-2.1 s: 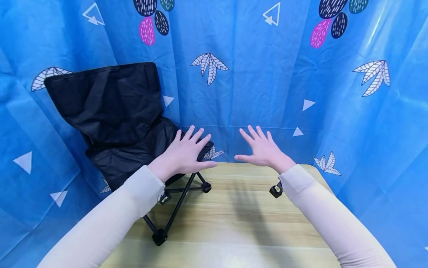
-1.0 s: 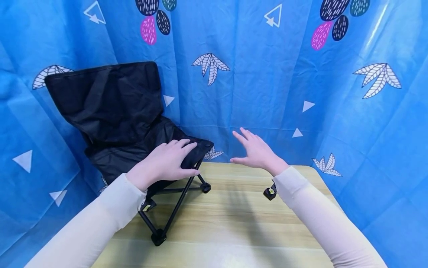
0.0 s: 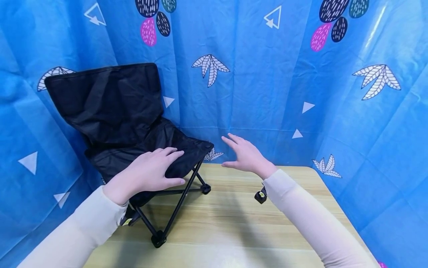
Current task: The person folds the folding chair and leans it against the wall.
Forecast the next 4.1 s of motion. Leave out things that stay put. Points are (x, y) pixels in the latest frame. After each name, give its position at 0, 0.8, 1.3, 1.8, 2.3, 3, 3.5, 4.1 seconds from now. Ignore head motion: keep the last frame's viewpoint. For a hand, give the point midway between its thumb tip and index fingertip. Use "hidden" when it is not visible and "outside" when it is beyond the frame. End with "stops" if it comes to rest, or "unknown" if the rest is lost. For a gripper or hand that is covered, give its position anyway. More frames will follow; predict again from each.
left hand: (181, 166) (171, 181) (164, 191) (156, 196) (150, 198) (142, 199) (139, 199) (138, 203)
right hand: (219, 151) (211, 153) (208, 154) (206, 151) (203, 146) stops

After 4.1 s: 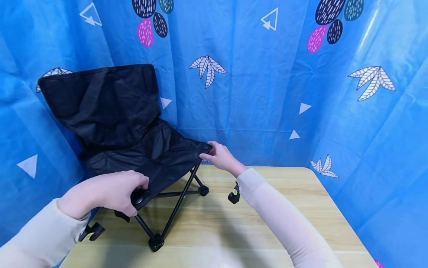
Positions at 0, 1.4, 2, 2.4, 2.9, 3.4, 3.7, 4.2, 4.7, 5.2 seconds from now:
black folding camping chair: (128, 148) (133, 147) (138, 146) (141, 145) (144, 145) (149, 144) (151, 143) (157, 141) (162, 141) (165, 139)
left hand: (135, 206) (139, 198) (145, 192) (148, 186) (151, 183) (153, 177) (156, 173) (160, 167) (165, 161) (169, 158)
right hand: (201, 149) (202, 147) (202, 145) (202, 143) (203, 142) (203, 141) (203, 139) stops

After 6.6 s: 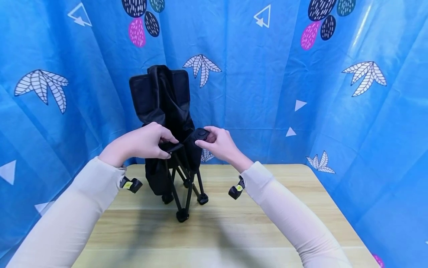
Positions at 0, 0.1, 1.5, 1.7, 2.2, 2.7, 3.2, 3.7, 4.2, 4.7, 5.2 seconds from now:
black folding camping chair: (171, 138) (171, 138) (171, 139) (172, 139) (172, 139) (172, 139) (176, 138) (182, 137) (186, 138) (188, 138) (190, 138)
left hand: (171, 150) (172, 150) (168, 154) (168, 154) (169, 153) (170, 151) (173, 148) (178, 145) (181, 144) stops

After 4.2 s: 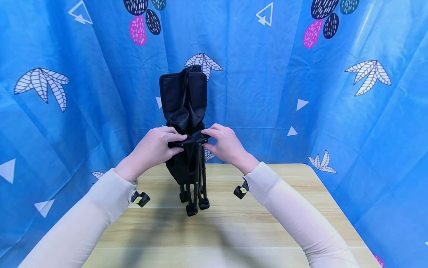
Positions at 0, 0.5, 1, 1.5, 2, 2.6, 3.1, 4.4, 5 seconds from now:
black folding camping chair: (187, 137) (189, 137) (191, 137) stops
left hand: (182, 143) (182, 144) (184, 144) (185, 143) (183, 144) (172, 143) (165, 153) (170, 177) (172, 185)
right hand: (198, 139) (199, 140) (200, 141) (202, 142) (203, 141) (209, 141) (214, 147) (219, 162) (219, 168)

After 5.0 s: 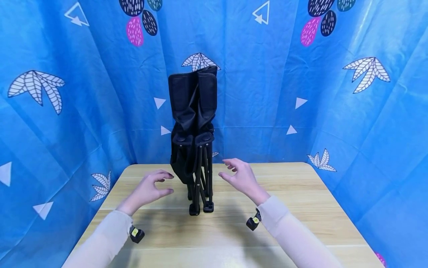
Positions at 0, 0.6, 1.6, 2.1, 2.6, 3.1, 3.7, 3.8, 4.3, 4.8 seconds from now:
black folding camping chair: (193, 138) (193, 138) (193, 138) (193, 138) (193, 138) (193, 138) (193, 138) (193, 137) (193, 138) (202, 136)
left hand: (171, 186) (173, 194) (177, 204) (179, 207) (184, 207) (188, 202) (193, 201) (193, 200) (194, 200) (200, 197)
right hand: (218, 168) (219, 174) (221, 182) (220, 187) (217, 191) (213, 195) (208, 192) (208, 192) (207, 192) (213, 189)

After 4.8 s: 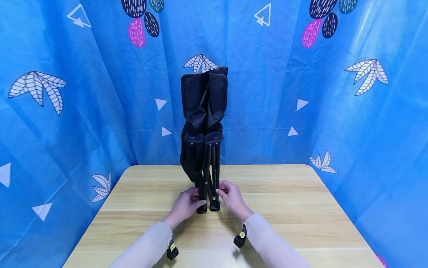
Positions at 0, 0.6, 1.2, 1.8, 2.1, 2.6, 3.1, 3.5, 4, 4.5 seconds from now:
black folding camping chair: (203, 137) (210, 135) (217, 131) (221, 129) (221, 128) (222, 125) (222, 124) stops
left hand: (201, 197) (207, 194) (212, 189) (215, 186) (216, 184) (217, 180) (217, 177) (218, 176) stops
right hand: (213, 190) (219, 186) (223, 182) (226, 179) (227, 177) (228, 174) (228, 171) (229, 169) stops

